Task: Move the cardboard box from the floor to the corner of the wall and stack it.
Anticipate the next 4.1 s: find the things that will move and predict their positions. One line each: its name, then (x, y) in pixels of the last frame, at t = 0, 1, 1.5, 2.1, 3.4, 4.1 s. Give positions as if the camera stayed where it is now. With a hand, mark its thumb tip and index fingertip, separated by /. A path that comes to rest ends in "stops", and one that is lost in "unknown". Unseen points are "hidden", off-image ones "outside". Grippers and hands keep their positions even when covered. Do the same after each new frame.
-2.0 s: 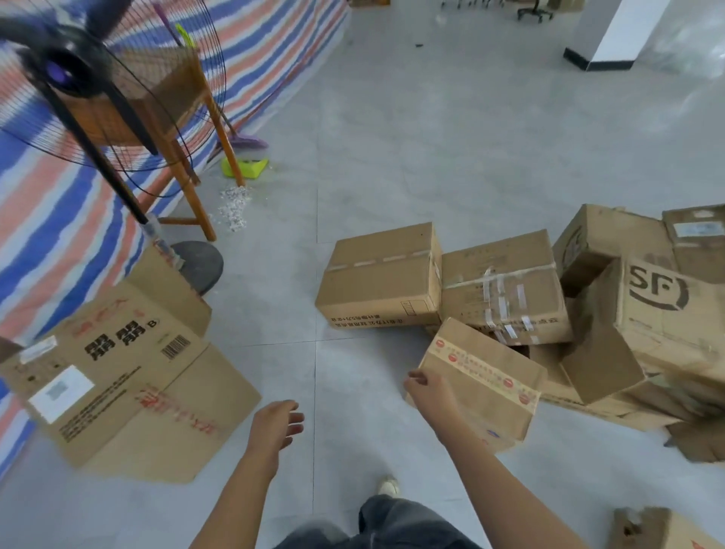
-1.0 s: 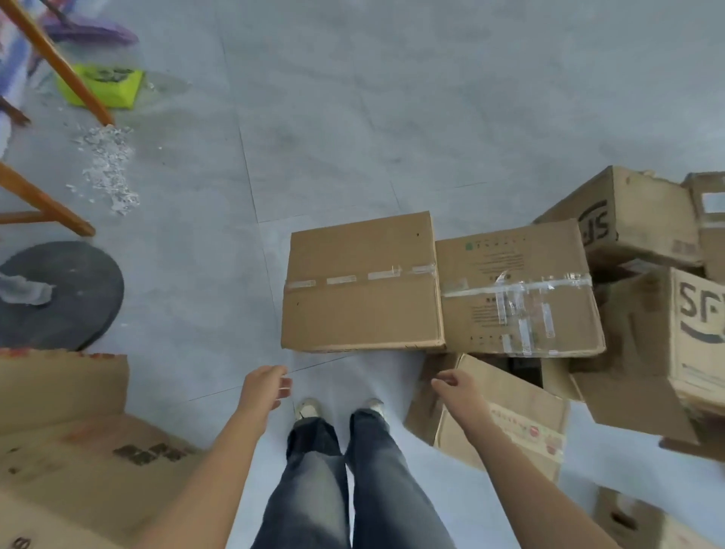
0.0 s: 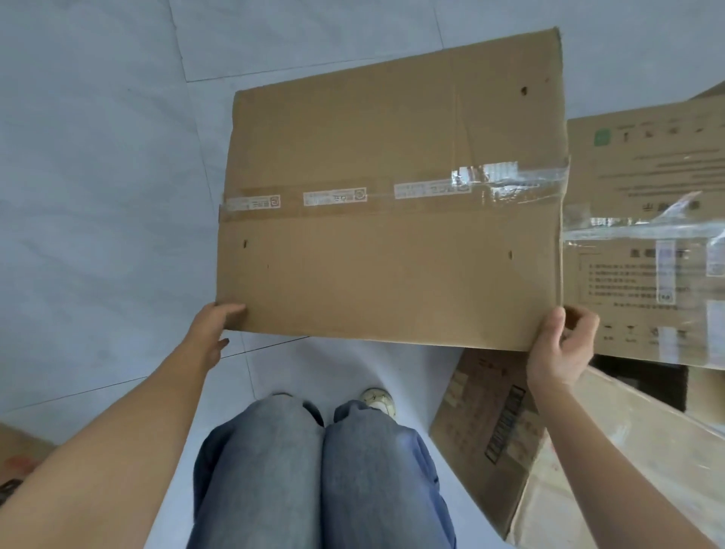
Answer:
cardboard box with a single tape strip: (394, 198) outside hidden hidden hidden hidden

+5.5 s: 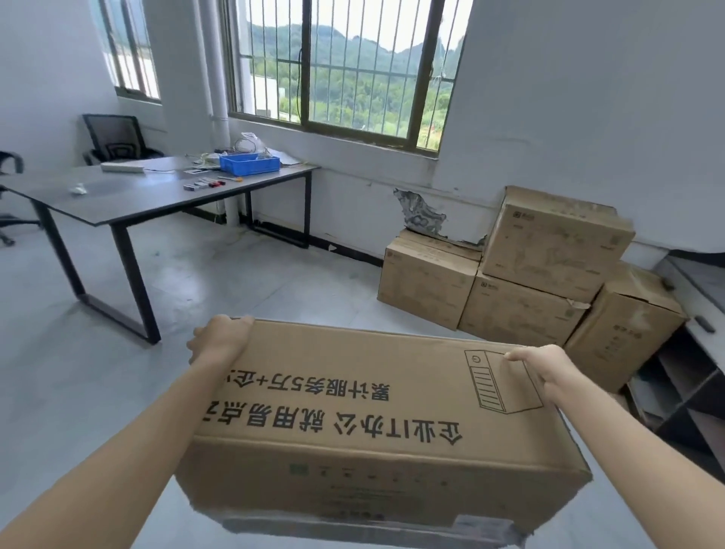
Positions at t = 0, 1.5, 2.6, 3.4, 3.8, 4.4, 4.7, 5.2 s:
cardboard box with a single tape strip: (379, 428) (400, 213) (442, 173) (462, 186) (462, 188) (464, 186) (464, 180) (458, 180)
left hand: (243, 315)/(237, 330) (360, 184)/(354, 193) (409, 162)/(406, 162) (435, 188)/(425, 185) (431, 188)/(425, 192) (432, 185)/(428, 187) (433, 186)/(422, 189) (431, 198)/(432, 201)
right hand: (506, 355)/(519, 354) (457, 212)/(459, 214) (485, 182)/(486, 181) (472, 188)/(483, 194) (470, 200)/(481, 193) (473, 200)/(483, 192) (474, 198)/(485, 190) (471, 206)/(472, 209)

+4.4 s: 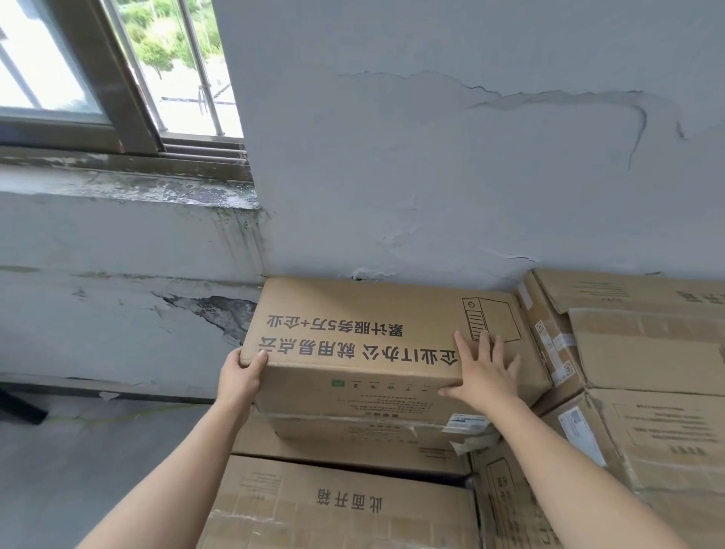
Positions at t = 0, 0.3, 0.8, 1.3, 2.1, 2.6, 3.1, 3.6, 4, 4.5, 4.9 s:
cardboard box with a single tape strip: (391, 357) (389, 363) (364, 405) (364, 405) hidden hidden hidden hidden hidden hidden hidden
left hand: (262, 350)/(252, 349) (264, 378)/(228, 377) (268, 476)/(277, 480) outside unknown
right hand: (435, 388)/(460, 326) (441, 387)/(474, 339) (453, 503)/(455, 486) outside unknown

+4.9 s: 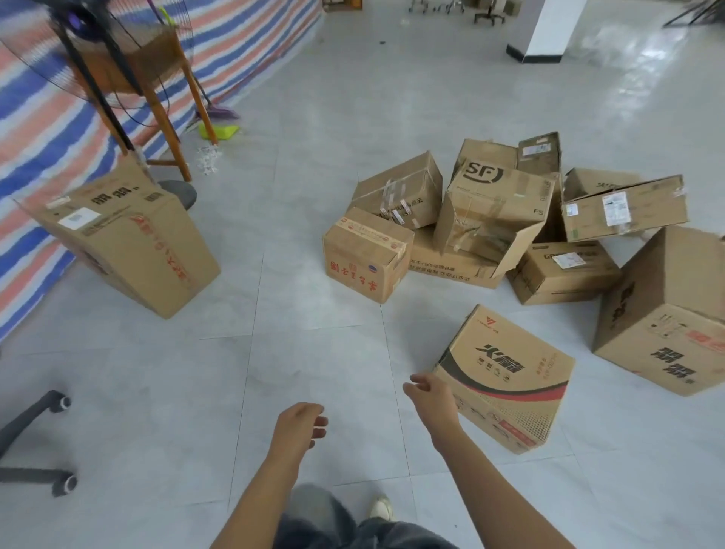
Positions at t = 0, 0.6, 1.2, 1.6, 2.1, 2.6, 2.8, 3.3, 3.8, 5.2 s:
cardboard box with many white tape strips: (399, 195) (399, 195) (399, 195) (399, 195) (399, 195) (399, 195) (399, 195) (399, 195) (396, 195) (368, 164)
left hand: (319, 408)/(325, 412) (326, 243)/(330, 244) (386, 216)/(389, 216) (397, 191)/(402, 193) (333, 158)/(336, 158) (329, 133)/(332, 132) (340, 121)/(341, 121) (377, 125)/(377, 125) (385, 145)/(386, 147) (344, 141)/(340, 142)
right hand: (405, 385)/(408, 376) (401, 275)/(406, 275) (440, 242)/(443, 245) (444, 205)/(444, 209) (387, 170)/(389, 175) (373, 154)/(377, 159) (382, 144)/(386, 149) (417, 159)/(425, 165) (417, 179)/(428, 183) (357, 158)/(355, 153)

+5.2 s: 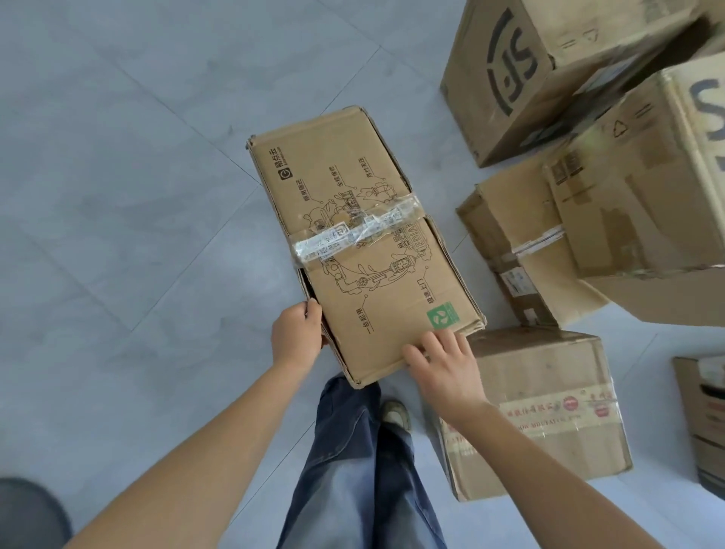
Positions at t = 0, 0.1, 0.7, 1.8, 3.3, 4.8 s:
cardboard box with many white tape strips: (362, 243) (358, 242) (414, 226) (456, 201) hidden hidden
left hand: (310, 301)/(316, 328) (309, 302)/(312, 319) (429, 284)/(425, 297) (289, 373)/(265, 363) unknown
right hand: (430, 353)/(418, 353) (429, 348)/(420, 346) (466, 328)/(463, 311) (615, 40)/(665, 32) unknown

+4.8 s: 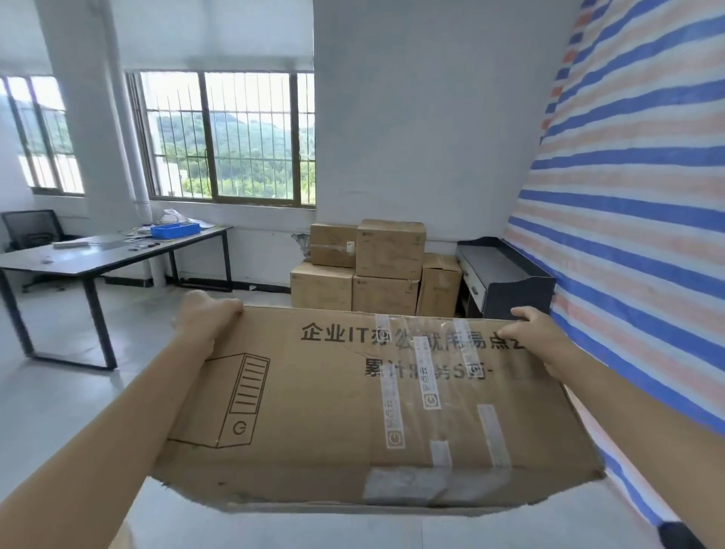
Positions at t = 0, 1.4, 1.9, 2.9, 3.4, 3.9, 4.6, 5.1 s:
cardboard box with many white tape strips: (379, 405) (338, 288) (343, 279) (328, 257) (330, 246) (322, 238) (319, 231) (327, 232)
left hand: (240, 303)/(225, 312) (273, 266)/(276, 267) (291, 251)/(288, 257) (291, 241)/(286, 244) (297, 231)/(291, 231) (289, 223)/(285, 225) (293, 217)/(291, 219) (306, 219)/(301, 222)
right hand: (496, 332)/(508, 309) (379, 264)/(386, 256) (374, 258)/(376, 252) (355, 244)/(359, 240) (351, 235)/(354, 232) (340, 227)/(341, 226) (341, 226)/(341, 224) (347, 225)/(347, 227)

